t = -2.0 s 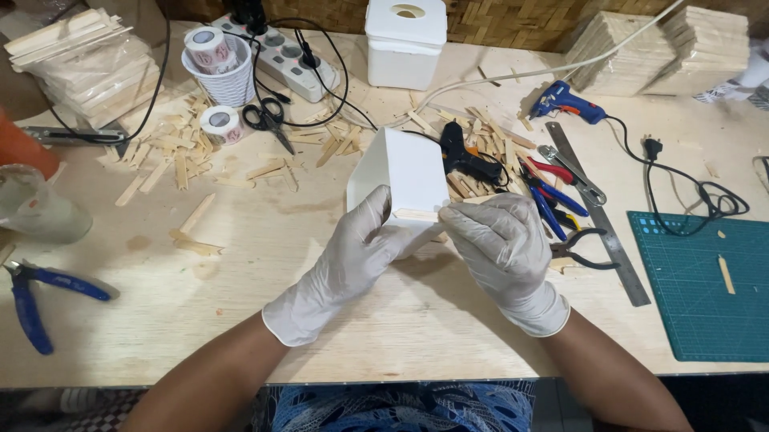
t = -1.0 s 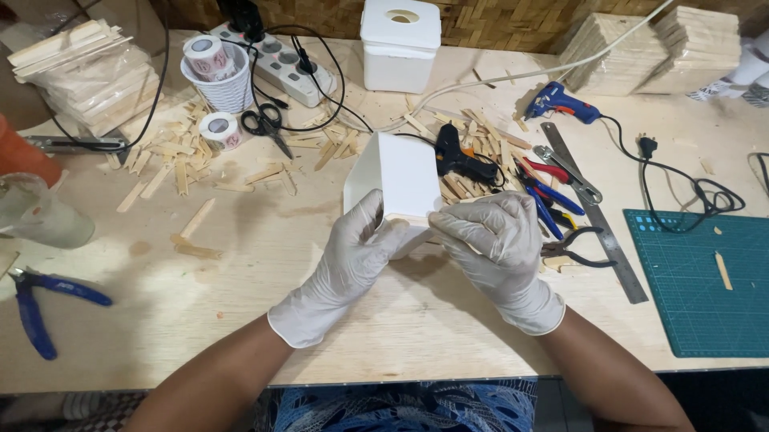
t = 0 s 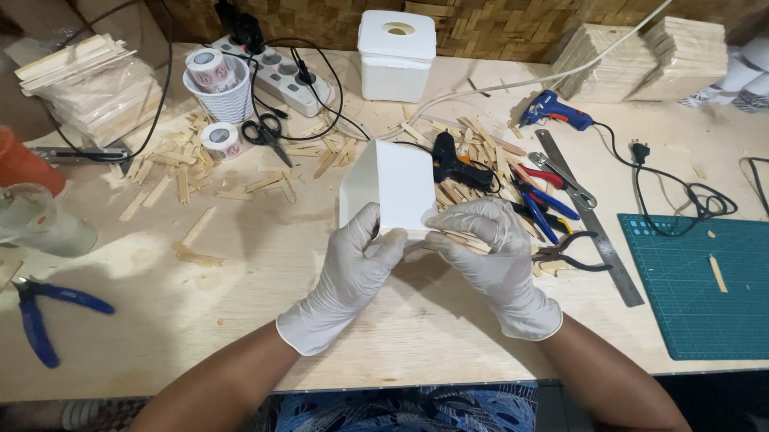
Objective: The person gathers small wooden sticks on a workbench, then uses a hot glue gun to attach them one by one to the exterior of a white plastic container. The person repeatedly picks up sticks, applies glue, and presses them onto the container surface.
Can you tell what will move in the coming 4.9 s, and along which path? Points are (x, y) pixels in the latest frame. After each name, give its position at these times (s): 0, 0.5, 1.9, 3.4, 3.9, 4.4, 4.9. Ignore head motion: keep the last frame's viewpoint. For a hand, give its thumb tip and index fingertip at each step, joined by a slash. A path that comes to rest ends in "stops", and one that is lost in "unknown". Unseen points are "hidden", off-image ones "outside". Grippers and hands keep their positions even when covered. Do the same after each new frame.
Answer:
open white plastic container: (388, 192) (386, 187) (391, 192) (393, 193) (330, 158) (300, 260) (323, 277)
pale wooden stick: (407, 234) (407, 234) (409, 238) (404, 240) (342, 169) hidden hidden
left hand: (405, 231)/(404, 225) (401, 235)/(401, 230) (407, 236)/(403, 234) (399, 241)/(398, 235) (329, 178)/(324, 173) (347, 314)/(355, 276) (363, 311)/(382, 287)
right hand: (427, 235)/(437, 216) (426, 237)/(438, 214) (422, 239)/(442, 218) (425, 243)/(442, 215) (495, 159)/(495, 163) (474, 186)/(470, 184) (471, 188)/(470, 186)

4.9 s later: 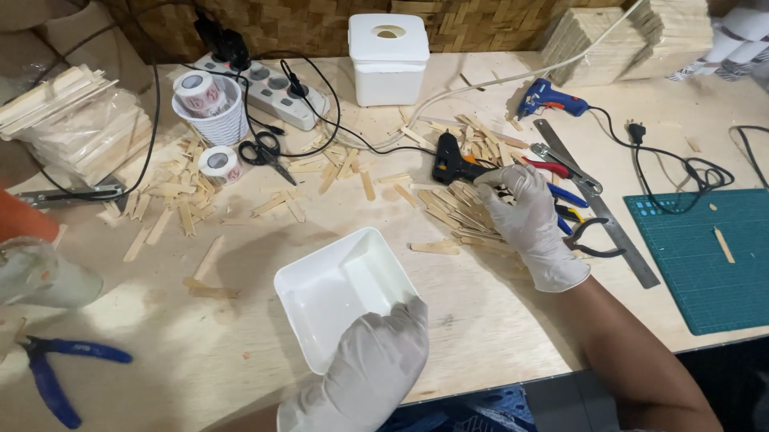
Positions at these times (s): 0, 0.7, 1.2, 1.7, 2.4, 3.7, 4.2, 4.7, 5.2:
open white plastic container: (346, 295) (377, 292) (379, 288) (347, 231) (372, 235) (378, 239) stops
notched tan wooden stick: (368, 185) hidden hidden (456, 244) (426, 281) (414, 291) (411, 290) (411, 289) (408, 295)
left hand: (392, 325)/(407, 298) (381, 293)/(348, 285) (355, 244)/(352, 235) (327, 191)/(331, 176) (343, 189)/(353, 180) (366, 188)/(367, 180) (370, 187)/(370, 180) (372, 191)/(375, 180) (366, 192)/(370, 180)
right hand: (482, 187)/(480, 186) (368, 188)/(381, 182) (439, 187)/(434, 182) (442, 249)/(441, 237) (426, 278)/(429, 268) (415, 286)/(419, 282) (418, 291)/(418, 275) (420, 287)/(420, 268) (414, 295)/(411, 283)

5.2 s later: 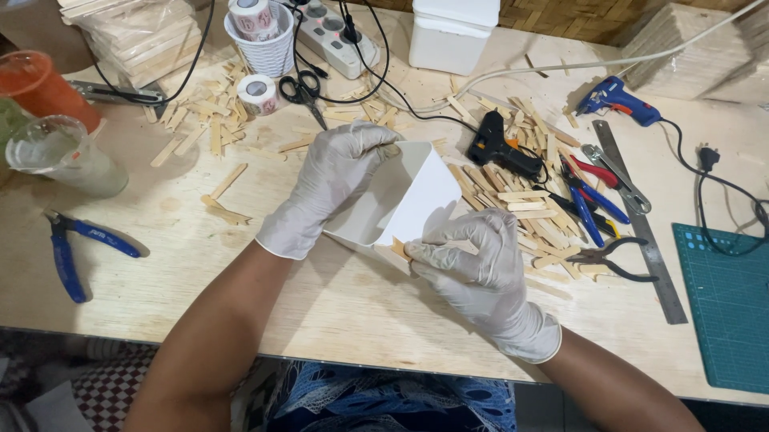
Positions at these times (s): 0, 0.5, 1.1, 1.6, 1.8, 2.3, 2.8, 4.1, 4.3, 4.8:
open white plastic container: (394, 202) (394, 201) (394, 200) (395, 197) (394, 198) (401, 186) (430, 170) (434, 137) (441, 138) (445, 145)
pale wooden stick: (393, 258) (392, 258) (391, 254) (396, 238) (392, 244) (392, 245) (404, 210) (421, 196) (418, 196) (410, 193)
notched tan wooden stick: (401, 248) (402, 248) (402, 246) (407, 230) (405, 229) (406, 228) (420, 213) (424, 187) stops
left hand: (392, 151)/(398, 139) (390, 150)/(398, 139) (391, 152)/(398, 139) (402, 162)/(399, 164) (405, 165)/(404, 193) (396, 249)/(437, 182) (421, 235)/(444, 165) (417, 183)/(418, 128) (418, 185)/(419, 132) (427, 207)/(428, 135)
right hand: (413, 261)/(413, 248) (440, 239)/(415, 235) (411, 270)/(416, 247) (415, 253)/(418, 232) (411, 255)/(416, 230) (423, 247)/(426, 227) (431, 236)/(432, 220) (451, 216)/(449, 194) (457, 212)/(448, 200) (460, 214)/(445, 202)

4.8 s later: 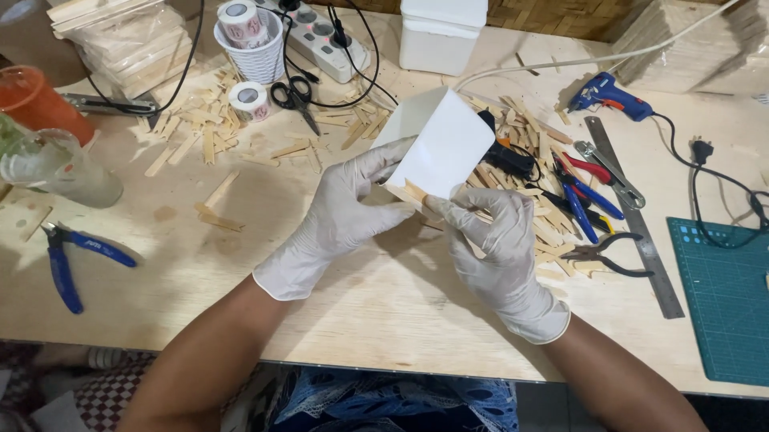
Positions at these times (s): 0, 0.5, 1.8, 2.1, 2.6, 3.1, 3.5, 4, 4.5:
open white plastic container: (433, 148) (431, 147) (381, 135) (386, 142) stops
pale wooden stick: (402, 196) hidden hidden hidden (391, 209) stops
notched tan wooden stick: (417, 192) (416, 193) (373, 192) (370, 198) (391, 204) (413, 211) (446, 180) (424, 197) (420, 188)
black hot glue gun: (503, 151) (503, 151) (503, 151) (503, 151) (503, 151) (503, 151) (503, 151) (503, 151) (485, 144)
left hand: (419, 208)/(418, 137) (422, 204)/(418, 138) (368, 193)/(388, 152) (370, 196)/(410, 158) (393, 200)/(418, 157) (406, 205)/(421, 167) (416, 197)/(428, 175) (409, 187)/(409, 184) (405, 181)/(407, 170)
right hand: (453, 215)/(437, 203) (450, 217)/(433, 204) (486, 175)/(505, 145) (487, 173)/(515, 134) (419, 215)/(431, 197) (410, 212)/(421, 206) (434, 199)/(451, 189) (462, 177)/(478, 152) (500, 168)/(509, 137)

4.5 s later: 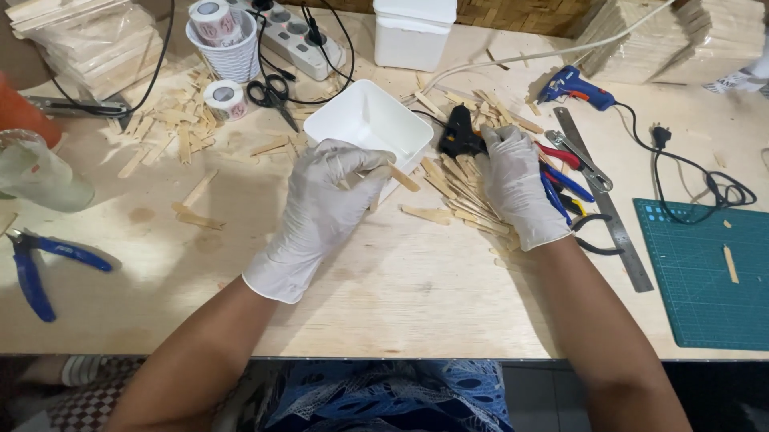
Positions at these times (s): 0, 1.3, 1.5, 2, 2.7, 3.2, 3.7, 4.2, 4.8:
notched tan wooden stick: (402, 178) (387, 159) (386, 155) (381, 154) (385, 164) (387, 165) (387, 166) (387, 165) (380, 166)
black hot glue gun: (463, 136) (506, 106) (520, 99) (478, 149) (452, 178) (452, 177) (454, 177) (453, 177) (437, 193)
left hand: (387, 171)/(389, 160) (373, 159)/(369, 152) (373, 157)/(368, 151) (371, 155)/(366, 153) (383, 163)/(373, 156) (383, 162)/(374, 159) (382, 167)/(374, 160) (383, 170)/(376, 161) (374, 164)/(368, 157)
right hand: (478, 161)/(486, 130) (521, 116)/(510, 120) (533, 112)/(516, 107) (464, 173)/(468, 176) (446, 197)/(452, 188) (447, 191)/(452, 194) (451, 195)/(456, 209) (445, 193)/(448, 200) (435, 210)/(447, 186)

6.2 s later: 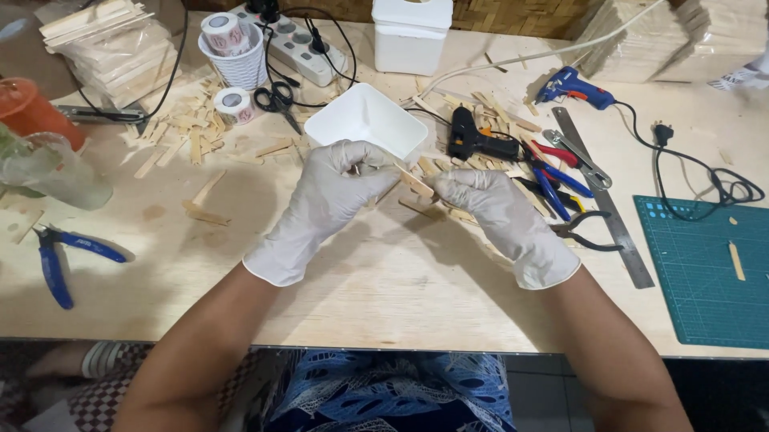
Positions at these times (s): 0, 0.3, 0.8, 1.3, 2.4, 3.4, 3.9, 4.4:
open white plastic container: (365, 132) (365, 132) (370, 139) (381, 143) (390, 147) (395, 149) (401, 152) (406, 157)
pale wooden stick: hidden hidden (381, 196) (390, 186) (394, 197) (397, 205) (407, 211) (409, 217)
notched tan wooden stick: (415, 182) (413, 185) (433, 162) (408, 176) (398, 185) (396, 191) (400, 195) (397, 199)
left hand: (399, 177)/(396, 169) (399, 172)/(402, 156) (367, 197)/(371, 183) (399, 194)/(388, 184) (399, 197)/(401, 178) (395, 195)/(396, 187) (399, 203)/(402, 193) (405, 214)/(405, 197)
right hand: (434, 185)/(426, 181) (426, 201)/(424, 189) (440, 181)/(443, 168) (420, 190)/(430, 179) (407, 204)/(413, 188) (410, 201)/(413, 194) (416, 201)/(427, 182) (408, 200)/(421, 187)

